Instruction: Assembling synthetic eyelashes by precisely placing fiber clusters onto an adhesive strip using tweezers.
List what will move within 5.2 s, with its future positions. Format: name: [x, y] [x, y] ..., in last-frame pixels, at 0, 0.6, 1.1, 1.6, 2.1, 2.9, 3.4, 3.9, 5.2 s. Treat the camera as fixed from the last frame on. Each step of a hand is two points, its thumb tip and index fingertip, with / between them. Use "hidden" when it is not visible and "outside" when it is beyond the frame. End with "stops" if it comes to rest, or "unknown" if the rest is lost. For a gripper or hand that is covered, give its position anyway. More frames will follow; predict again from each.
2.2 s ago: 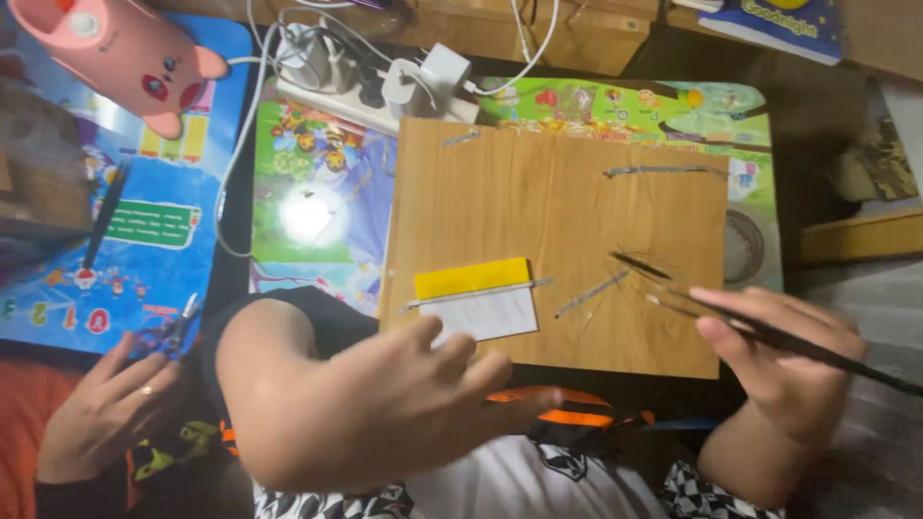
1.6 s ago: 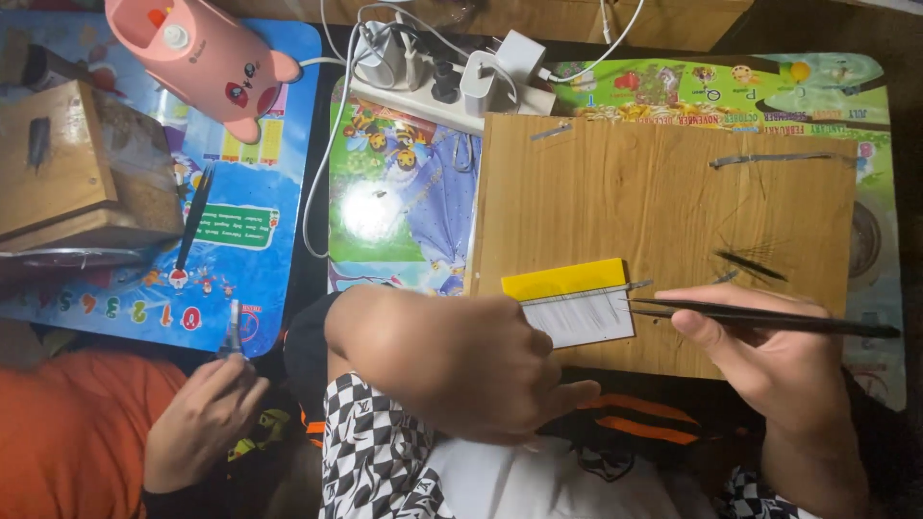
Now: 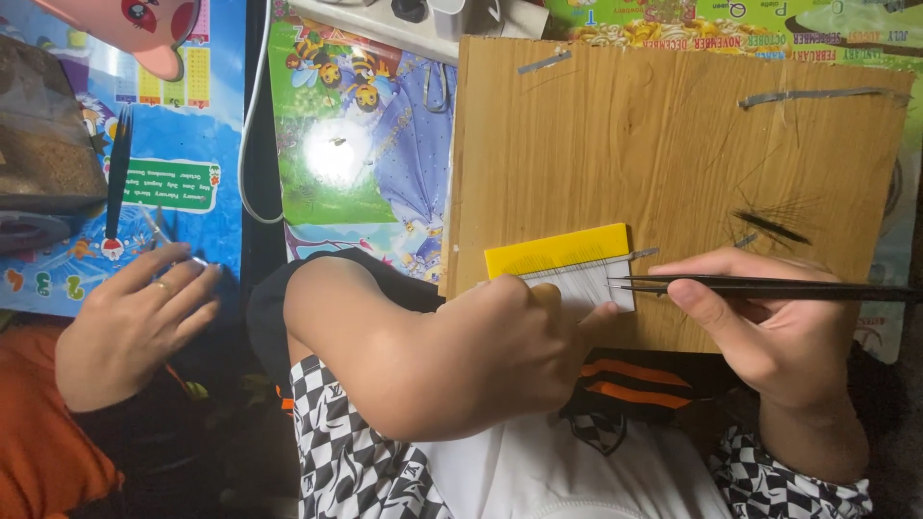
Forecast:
black tweezers: [767, 288] [745, 282] [750, 282] [747, 278] [749, 280] [761, 271] [873, 286] outside outside
left hand: [194, 285]/[205, 277] [555, 348]/[576, 346] [552, 343]/[616, 307] [538, 346]/[601, 322] [542, 338]/[539, 352] [540, 344]/[536, 365] [536, 338]/[530, 352] [529, 336]/[516, 351] [532, 339]/[544, 355]
right hand: [677, 281]/[662, 274] [678, 272]/[662, 272] [679, 269]/[660, 272] [682, 269]/[663, 273] [691, 271]/[667, 276] [719, 268]/[690, 269] [851, 275]/[813, 269] [883, 231]/[879, 223] [864, 260]/[867, 236]

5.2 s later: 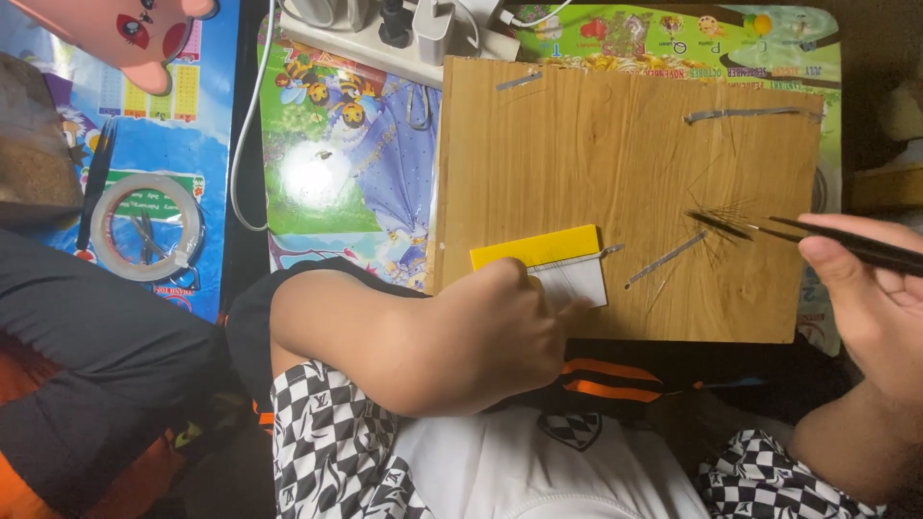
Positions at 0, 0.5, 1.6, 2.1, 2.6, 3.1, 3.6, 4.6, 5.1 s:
black tweezers: [858, 245] [858, 264] [725, 317] [718, 311] [725, 310] [769, 318] [858, 267] [850, 274] [869, 288]
left hand: [520, 330]/[531, 347] [521, 333]/[509, 352] [538, 334]/[524, 352] [532, 334]/[517, 353] [531, 335]/[514, 356] [530, 326]/[513, 346] [522, 328]/[506, 344] [515, 323]/[502, 341] [614, 351]/[578, 351]
right hand: [804, 247]/[804, 227] [825, 254]/[819, 237] [649, 284]/[646, 266] [651, 279]/[640, 268] [658, 276]/[648, 268] [730, 290]/[721, 273] [834, 240]/[819, 233] [840, 255]/[819, 250] [834, 264]/[814, 247]

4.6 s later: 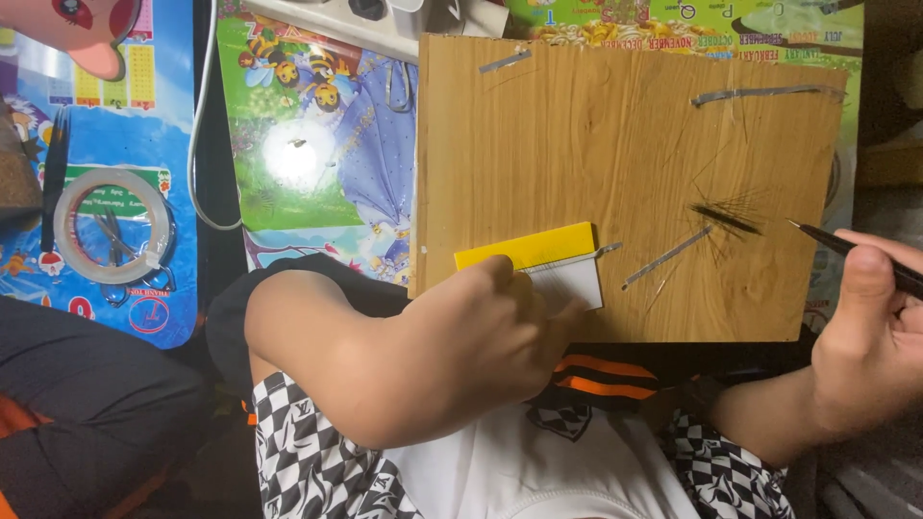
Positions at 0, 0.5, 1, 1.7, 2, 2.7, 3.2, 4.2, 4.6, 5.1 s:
black tweezers: [883, 267] [908, 287] outside outside outside [761, 297] [759, 283] [771, 290] [760, 259] [757, 258]
left hand: [521, 326]/[507, 344] [631, 366]/[591, 363] [814, 242]/[758, 260] [751, 205]/[739, 229] [742, 228]/[658, 251] [557, 339]/[541, 348] [548, 320]/[549, 310] [570, 393]/[594, 313] [578, 390]/[491, 352] [571, 341]/[524, 317]
right hand: [875, 248]/[848, 239] [872, 261]/[846, 239] [877, 306]/[855, 261] [922, 330]/[898, 279] [889, 341]/[873, 294] [680, 278]/[659, 259] [681, 268]/[656, 253] [696, 278]/[670, 266] [686, 247]/[659, 261] [671, 248]/[650, 257]

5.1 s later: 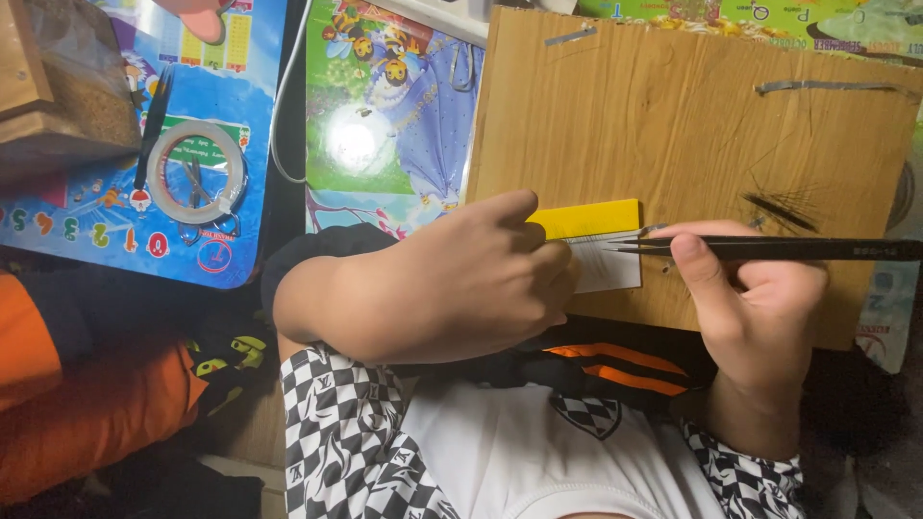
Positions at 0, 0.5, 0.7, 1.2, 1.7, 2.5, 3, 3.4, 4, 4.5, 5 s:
black tweezers: [767, 248] [757, 249] [755, 249] [752, 241] [751, 249] [918, 243] outside outside [844, 340] [756, 234] [741, 212]
left hand: [570, 311]/[529, 284] [559, 282]/[524, 283] [554, 274]/[520, 286] [543, 276]/[527, 282] [543, 273]/[535, 273] [532, 276]/[502, 291] [546, 270]/[511, 292] [538, 274]/[504, 298] [526, 278]/[495, 300] [535, 287]/[510, 302] [542, 301]/[531, 309]
right hand: [680, 232]/[661, 243] [666, 237]/[654, 242] [665, 235]/[663, 257] [661, 227]/[663, 268] [666, 229]/[658, 264] [895, 217]/[877, 236] [863, 220]/[873, 246] [859, 207]/[874, 248] [770, 305]/[780, 327] [668, 234]/[673, 262] [654, 219]/[668, 271]

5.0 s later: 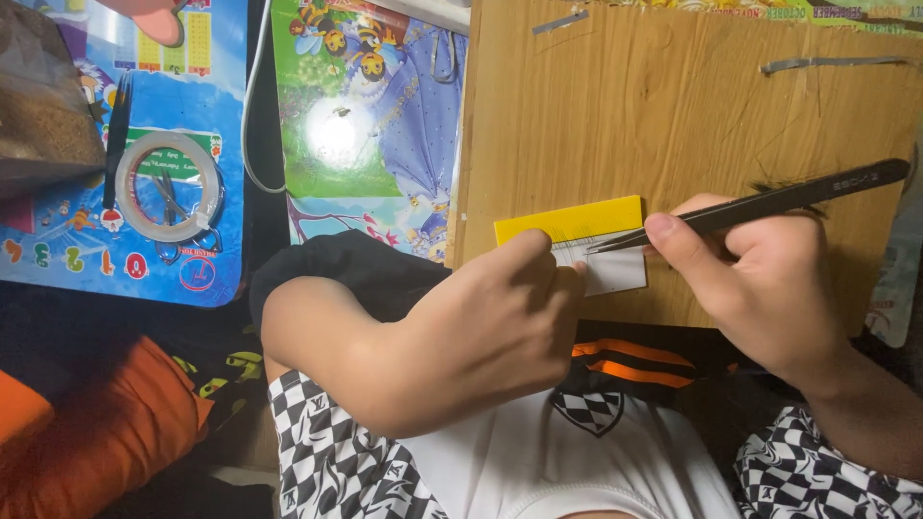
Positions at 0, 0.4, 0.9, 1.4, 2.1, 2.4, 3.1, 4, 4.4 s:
black tweezers: [750, 209] [755, 203] [746, 194] [744, 198] [740, 201] [732, 203] [727, 200] [732, 209] [740, 210]
left hand: [545, 313]/[534, 319] [522, 325]/[513, 325] [552, 324]/[563, 305] [541, 301]/[591, 249] [547, 313]/[553, 300] [540, 321]/[573, 294] [558, 318]/[585, 290] [549, 316]/[535, 330] [554, 316]/[542, 329]
right hand: [658, 219]/[674, 272] [663, 210]/[654, 250] [657, 208]/[646, 247] [657, 210]/[649, 252] [656, 212]/[649, 251] [654, 211]/[647, 252] [655, 213]/[647, 255] [658, 221]/[658, 277] [667, 221]/[657, 259]

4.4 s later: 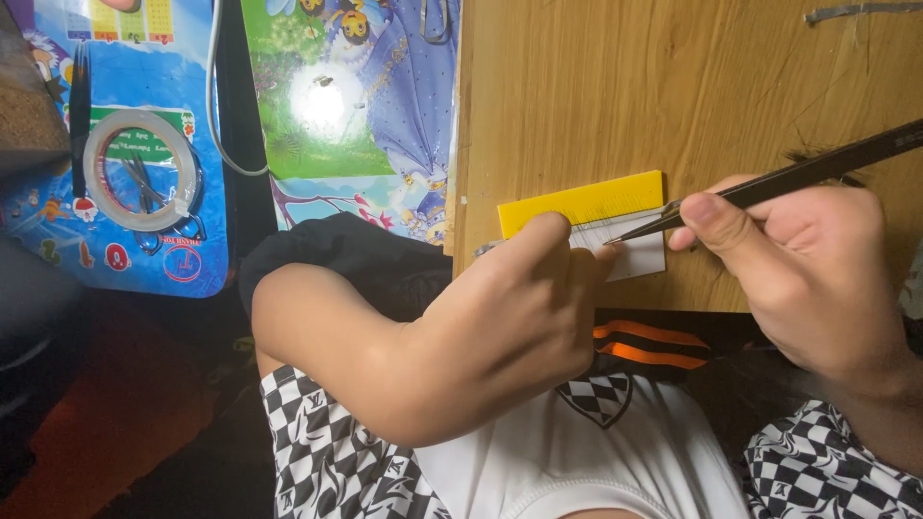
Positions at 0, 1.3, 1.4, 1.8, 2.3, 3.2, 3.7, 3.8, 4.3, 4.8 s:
black tweezers: [776, 183] outside outside [810, 260] [795, 295] [784, 267] [779, 247] [782, 246] [786, 243] [798, 234]
left hand: [562, 307]/[549, 319] [510, 327]/[478, 351] [507, 328]/[477, 352] [564, 326]/[538, 333] [572, 329]/[644, 271] [577, 337]/[578, 319] [586, 339]/[608, 296] [589, 336]/[621, 286] [584, 337]/[602, 301] [574, 356]/[602, 323]
right hand: [690, 198]/[676, 240] outside outside [706, 248]/[703, 256] [688, 257]/[696, 263] [713, 249]/[690, 257] [702, 237]/[685, 250] [702, 235]/[687, 253] [716, 232]/[694, 248] [734, 217]/[720, 267]

